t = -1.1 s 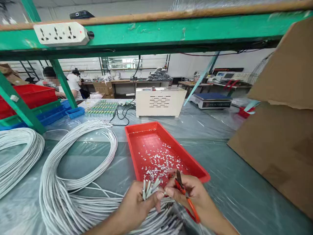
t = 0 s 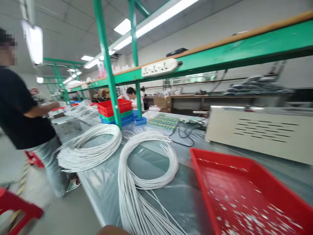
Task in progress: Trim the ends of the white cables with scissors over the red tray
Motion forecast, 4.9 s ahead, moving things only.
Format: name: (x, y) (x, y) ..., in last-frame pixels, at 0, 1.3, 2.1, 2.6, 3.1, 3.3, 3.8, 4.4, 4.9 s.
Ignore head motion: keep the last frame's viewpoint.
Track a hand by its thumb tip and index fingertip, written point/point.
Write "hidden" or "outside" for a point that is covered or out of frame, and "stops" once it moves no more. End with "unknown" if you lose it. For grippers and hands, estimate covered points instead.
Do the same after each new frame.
bunch of white cables: hidden (248, 234) outside (194, 178) (233, 219) (241, 222) (246, 230) (249, 234) outside
red plastic tray: (247, 199) (247, 199) (247, 199) (274, 230) outside stops

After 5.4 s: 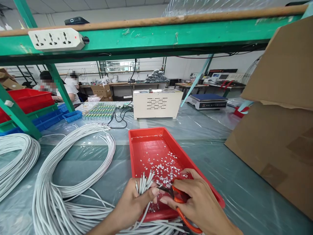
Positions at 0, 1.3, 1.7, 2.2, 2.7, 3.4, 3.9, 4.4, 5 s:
orange-handled scissors: (180, 201) (184, 198) (182, 198) (183, 198) (180, 208) (176, 204) (178, 198) (176, 198) (178, 202)
left hand: (160, 187)/(158, 202) (159, 182)/(159, 201) (164, 190)/(164, 200) (163, 190)/(165, 200) (167, 198)/(161, 197) (162, 193)/(157, 189) (156, 182)/(157, 189) (156, 190)/(150, 184) (162, 196)/(160, 200)
right hand: (164, 195)/(184, 203) (168, 188)/(170, 196) (163, 190)/(160, 187) (164, 191)/(160, 193) (169, 194)/(168, 200) (170, 197)/(171, 207) (165, 190)/(173, 198) (164, 194)/(180, 203) (166, 196)/(181, 207)

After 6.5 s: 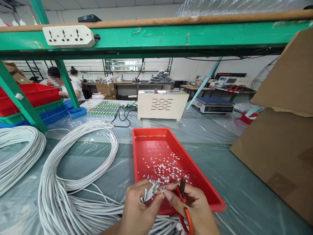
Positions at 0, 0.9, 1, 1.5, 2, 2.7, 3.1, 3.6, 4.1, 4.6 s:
orange-handled scissors: (184, 202) (184, 196) (184, 196) (184, 191) (186, 181) (192, 208) (182, 195) (180, 197) (180, 199) (179, 202)
bunch of white cables: (150, 194) (153, 193) (154, 193) (152, 191) (160, 198) (149, 183) (145, 183) (145, 183) (149, 185) (147, 186)
left hand: (162, 192)/(163, 202) (166, 192)/(167, 203) (166, 191)/(167, 205) (166, 189)/(170, 205) (173, 208)/(167, 192) (161, 186)/(158, 189) (158, 183)/(156, 192) (156, 181)/(160, 192) (159, 185)/(159, 199) (162, 188)/(158, 190)
right hand: (162, 197)/(162, 188) (163, 193)/(168, 190) (164, 193)/(169, 190) (167, 185)/(169, 186) (180, 176)/(186, 186) (173, 209)/(179, 212) (171, 188)/(190, 198) (170, 188)/(186, 199) (169, 191)/(185, 204) (167, 193)/(185, 206)

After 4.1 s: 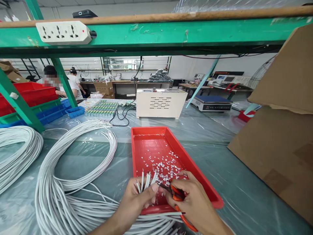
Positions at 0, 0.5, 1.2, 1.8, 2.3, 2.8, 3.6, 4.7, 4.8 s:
orange-handled scissors: (178, 198) (177, 200) (178, 203) (178, 200) (185, 198) (181, 206) (192, 200) (184, 182) (188, 185)
bunch of white cables: (147, 184) (146, 185) (145, 187) (148, 185) (148, 188) (150, 190) (152, 194) (150, 183) (151, 184)
left hand: (158, 184)/(158, 198) (160, 187)/(156, 189) (160, 187)/(156, 194) (159, 184)/(161, 199) (160, 186)/(161, 202) unknown
right hand: (167, 190)/(183, 202) (166, 192)/(183, 205) (165, 194)/(186, 207) (173, 193)/(185, 207) (177, 189)/(172, 189) (185, 196)/(176, 204) (174, 198)/(180, 206) (176, 178)/(186, 189) (175, 177)/(185, 190)

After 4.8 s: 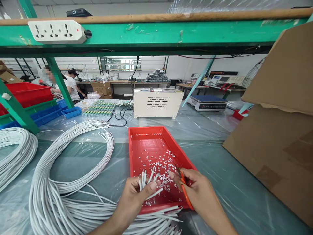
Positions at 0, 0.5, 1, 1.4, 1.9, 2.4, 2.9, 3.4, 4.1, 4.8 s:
orange-handled scissors: (183, 184) (182, 185) (177, 195) (177, 195) (176, 197) (178, 197) (177, 199) (188, 200) (185, 199) (181, 199)
left hand: (158, 183)/(160, 188) (158, 181)/(158, 186) (157, 179)/(157, 185) (160, 182)/(158, 186) (157, 184)/(157, 194) (159, 184)/(161, 194) (156, 187)/(157, 193) (159, 186)/(164, 199) (162, 187)/(167, 200) (165, 188)/(163, 195)
right hand: (171, 176)/(181, 189) (168, 178)/(181, 187) (164, 188)/(183, 197) (164, 188)/(184, 197) (162, 192)/(183, 202) (168, 190)/(186, 202) (162, 195)/(179, 207) (166, 190)/(161, 184) (166, 189)/(164, 193) (169, 190)/(167, 196)

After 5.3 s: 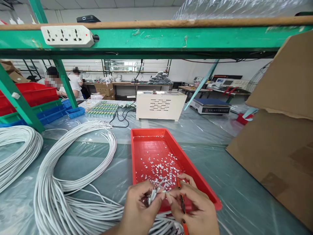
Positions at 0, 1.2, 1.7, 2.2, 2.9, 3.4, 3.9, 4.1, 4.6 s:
orange-handled scissors: (182, 204) (184, 193) (185, 195) (178, 189) (182, 188) (180, 197) stops
bunch of white cables: (153, 195) (150, 184) (153, 188) (155, 190) (152, 190) (150, 187) (152, 189) stops
left hand: (164, 193)/(164, 201) (161, 183)/(159, 201) (164, 188)/(161, 204) (172, 203)/(169, 190) (164, 198)/(162, 181) (164, 196)/(160, 188) (168, 201)/(166, 193) stops
right hand: (173, 200)/(173, 207) (165, 187)/(161, 178) (165, 188)/(165, 190) (166, 183)/(168, 189) (166, 183)/(174, 188) (179, 190)/(185, 199) (179, 192)/(186, 205) (179, 193)/(185, 204) (180, 191)/(187, 204)

